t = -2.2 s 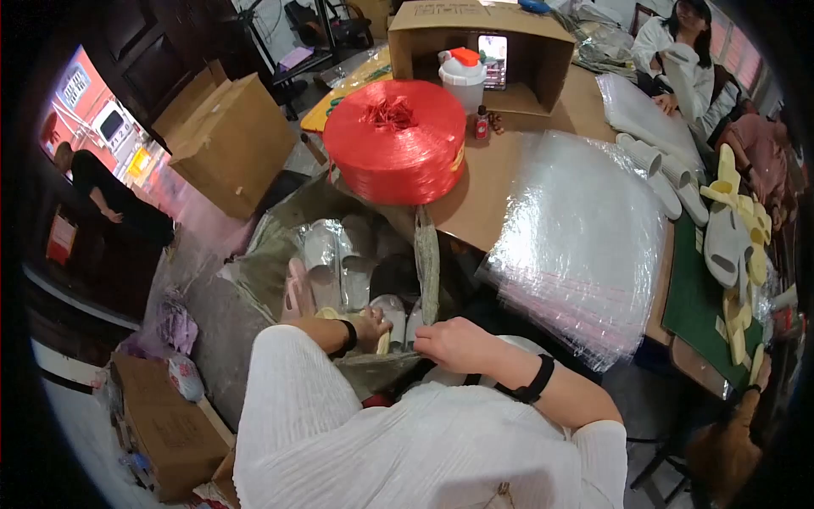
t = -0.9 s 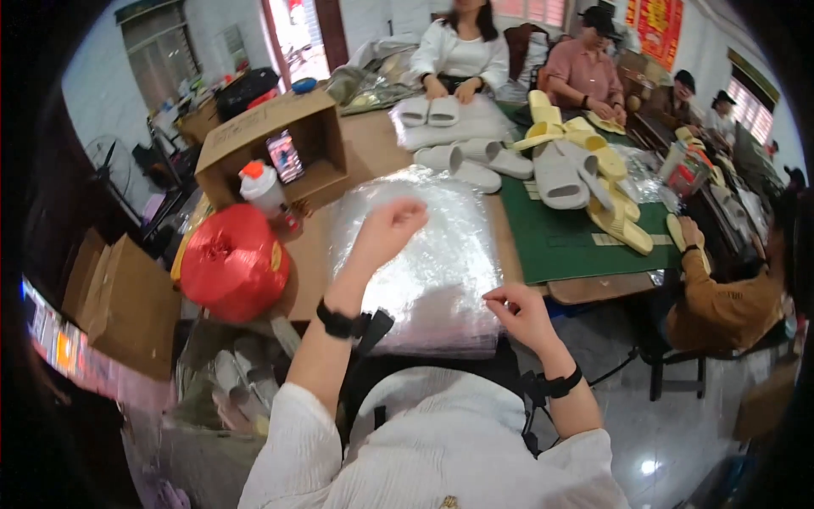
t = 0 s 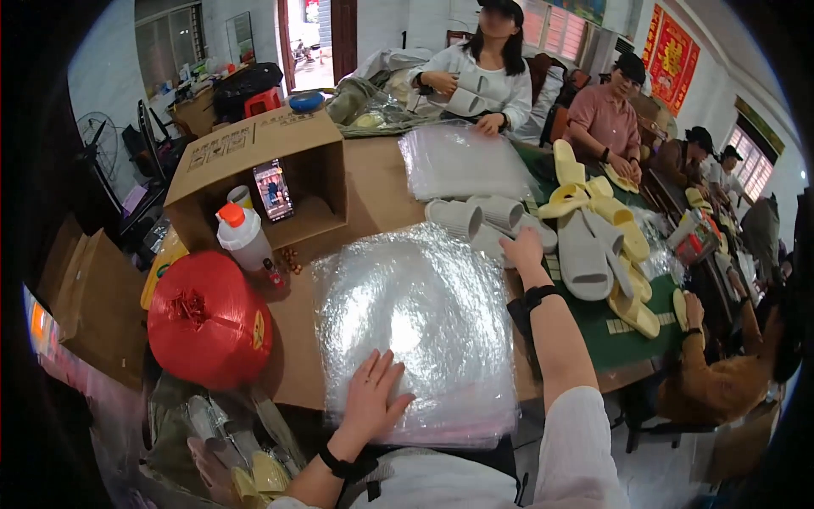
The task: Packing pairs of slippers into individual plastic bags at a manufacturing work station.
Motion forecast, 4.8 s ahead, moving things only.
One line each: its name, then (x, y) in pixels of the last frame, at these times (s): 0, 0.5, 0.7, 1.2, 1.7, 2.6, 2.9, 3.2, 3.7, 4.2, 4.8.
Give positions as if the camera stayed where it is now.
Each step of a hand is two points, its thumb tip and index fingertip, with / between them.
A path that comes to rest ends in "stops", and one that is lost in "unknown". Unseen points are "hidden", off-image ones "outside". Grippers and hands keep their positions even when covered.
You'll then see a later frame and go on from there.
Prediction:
pair of grey slippers: (490, 223) (482, 222) (481, 219) (527, 198) (456, 330) (448, 316) (448, 314) (446, 316) (445, 316) (466, 312) (583, 402)
right hand: (500, 241)/(517, 231) (479, 226)/(500, 220) (482, 226)/(500, 223) (538, 214)/(545, 198) (480, 327)/(490, 324) (446, 320)/(454, 307) (448, 317)/(455, 307) (449, 314)/(456, 311) (450, 315)/(459, 313) (475, 311)/(481, 310) (581, 406)/(588, 387)

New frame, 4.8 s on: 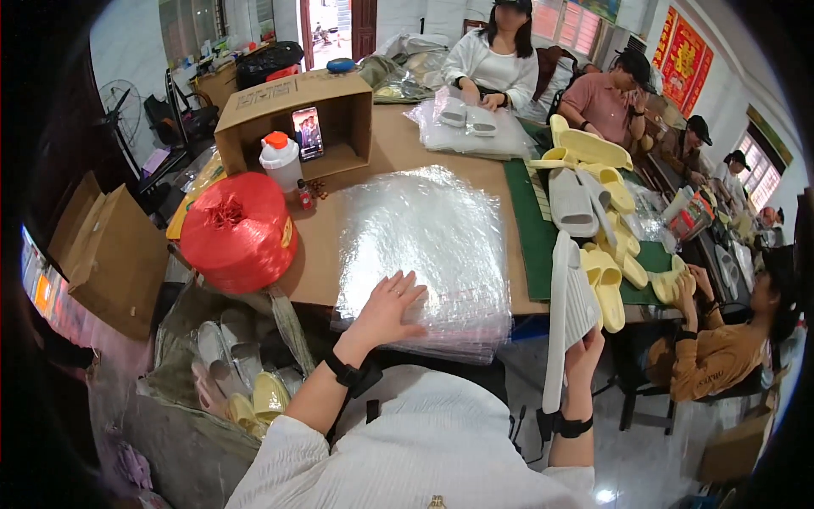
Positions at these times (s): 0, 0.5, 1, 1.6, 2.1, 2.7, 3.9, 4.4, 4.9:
pair of grey slippers: (570, 312) (553, 340) (555, 347) (491, 354) (481, 309) (447, 240) (449, 251) (450, 259) (448, 250)
clear plastic bag: (424, 255) (426, 256) (429, 256) (431, 251) (425, 252) (428, 246) (440, 256) stops
left hand: (422, 330)/(424, 288) (427, 352)/(439, 307) (420, 299)/(426, 295) (440, 308)/(449, 291) (465, 338)/(491, 325) (428, 333)/(455, 327) (371, 302)/(379, 298) (386, 319)/(392, 308) (421, 288)/(390, 269)
right hand: (569, 323)/(575, 307) (554, 355)/(563, 335) (559, 359)/(570, 342) (502, 373)/(506, 364) (485, 323)/(491, 321) (447, 239)/(457, 239) (523, 292)/(519, 293) (521, 298)/(519, 299) (484, 291)/(492, 284)

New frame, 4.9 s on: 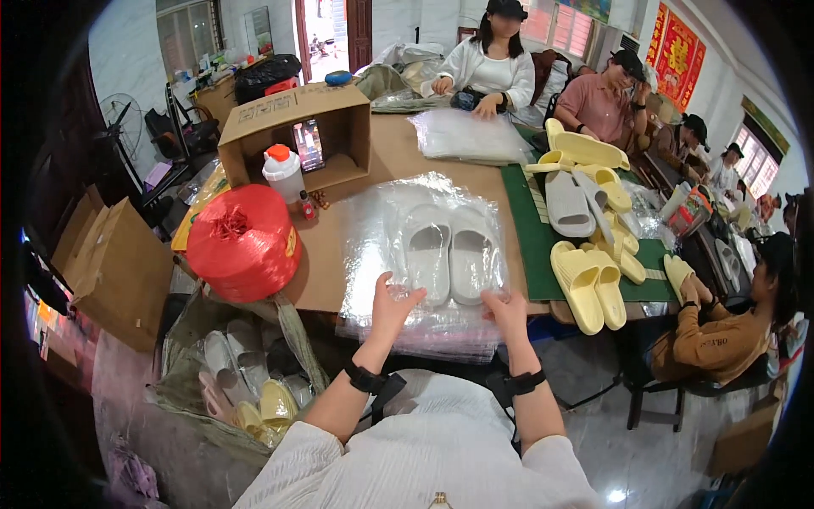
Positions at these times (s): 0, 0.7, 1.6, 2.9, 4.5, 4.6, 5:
pair of grey slippers: (448, 255) (460, 239) (453, 249) (267, 346) hidden hidden hidden
clear plastic bag: (440, 255) (454, 243) (447, 250) (267, 346) hidden hidden hidden
left hand: (423, 292)/(392, 275) (417, 301)/(402, 280) (431, 323)/(429, 297) (301, 349)/(307, 349) (427, 308)/(417, 284) stops
right hand: (484, 293)/(492, 286) (482, 300)/(492, 296) (452, 328)/(462, 321) (477, 323)/(486, 312) (582, 280)/(597, 278) (581, 281)/(596, 279) (576, 288)/(586, 292)

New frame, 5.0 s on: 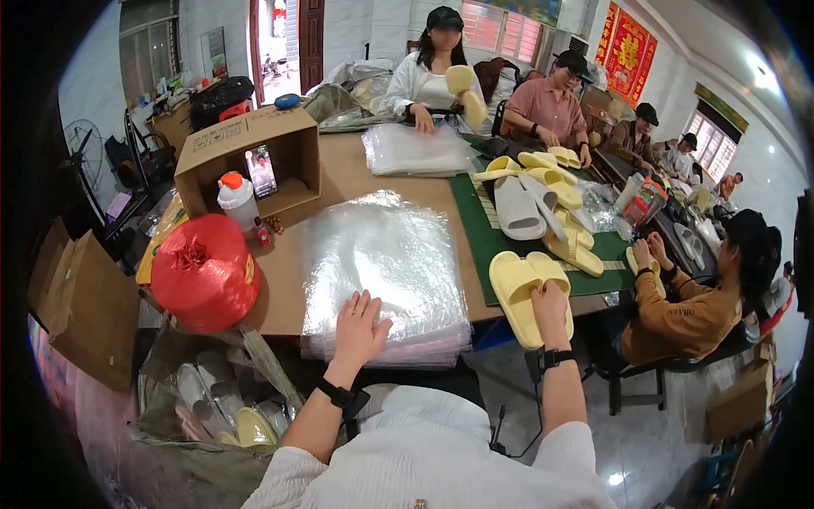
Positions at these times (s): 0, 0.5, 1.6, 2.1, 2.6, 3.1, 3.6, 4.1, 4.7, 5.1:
pair of yellow slippers: (528, 290) (501, 316) (469, 353) (449, 363) (446, 352) (439, 347) (421, 309) (391, 269) stops
clear plastic bag: (382, 274) (382, 274) (380, 276) (379, 274) (383, 273) (381, 275) (396, 283) (383, 278) stops
left hand: (387, 322)/(376, 301) (388, 334)/(382, 295) (398, 333)/(393, 309) (383, 317)/(385, 311) (373, 313)/(381, 311) (394, 329)/(395, 308) (422, 355)/(443, 337) (369, 354)/(378, 337) (350, 340)/(341, 342) (333, 335)/(337, 332)
right hand: (533, 289)/(544, 291) (513, 319)/(516, 317) (488, 361)/(490, 344) (470, 370)/(474, 363) (457, 359)/(471, 359) (446, 352)/(459, 351) (435, 310)/(436, 314) (391, 284)/(397, 267) (472, 311)/(470, 323) (469, 316)/(464, 316)

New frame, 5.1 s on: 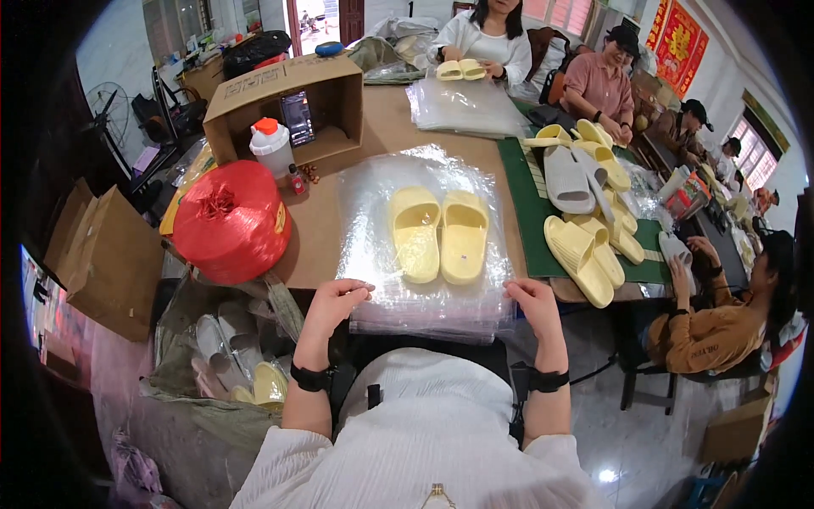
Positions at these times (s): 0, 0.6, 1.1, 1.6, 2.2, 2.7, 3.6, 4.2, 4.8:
pair of yellow slippers: (439, 235) (443, 240) (439, 234) (442, 237) (431, 207) (416, 219) (208, 348) (246, 318) (245, 323)
clear plastic bag: (426, 239) (433, 239) (430, 233) (433, 234) (430, 211) (417, 219) (208, 351) (249, 322) (247, 326)
left hand: (365, 294)/(369, 291) (379, 288)/(375, 282) (394, 269)/(369, 251) (412, 269)/(397, 266) (396, 269)/(392, 253) (404, 291)/(408, 271) (190, 369)/(192, 367) (265, 324)/(267, 326) (428, 311)/(423, 283)
right hand: (509, 287)/(504, 286) (520, 276)/(515, 273) (483, 273)/(495, 263) (473, 275)/(483, 266) (460, 282)/(476, 275) (432, 304)/(445, 289) (476, 299)/(488, 276) (465, 302)/(483, 280) (463, 300)/(480, 278)

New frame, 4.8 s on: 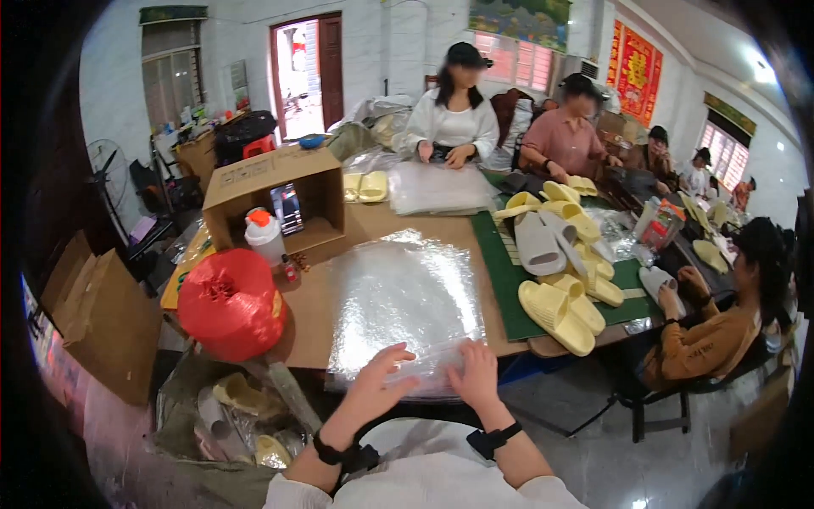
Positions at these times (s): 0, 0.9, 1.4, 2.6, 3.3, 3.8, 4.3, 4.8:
pair of yellow slippers: (561, 313) (561, 313) (555, 307) (466, 323) (488, 333) (535, 365) (517, 376) (493, 378)
left hand: (414, 379)/(407, 356) (404, 355)/(398, 337) (404, 355)/(396, 336) (404, 354)/(398, 335) (408, 365)/(403, 338) (422, 335)/(420, 335) (423, 370)/(423, 348) (409, 340)/(416, 340)
right hand: (450, 368)/(463, 346) (459, 365)/(468, 347) (563, 310)/(570, 301) (482, 328)/(485, 328) (497, 333)/(505, 339) (539, 364)/(538, 354) (521, 376)/(521, 369) (503, 383)/(506, 378)

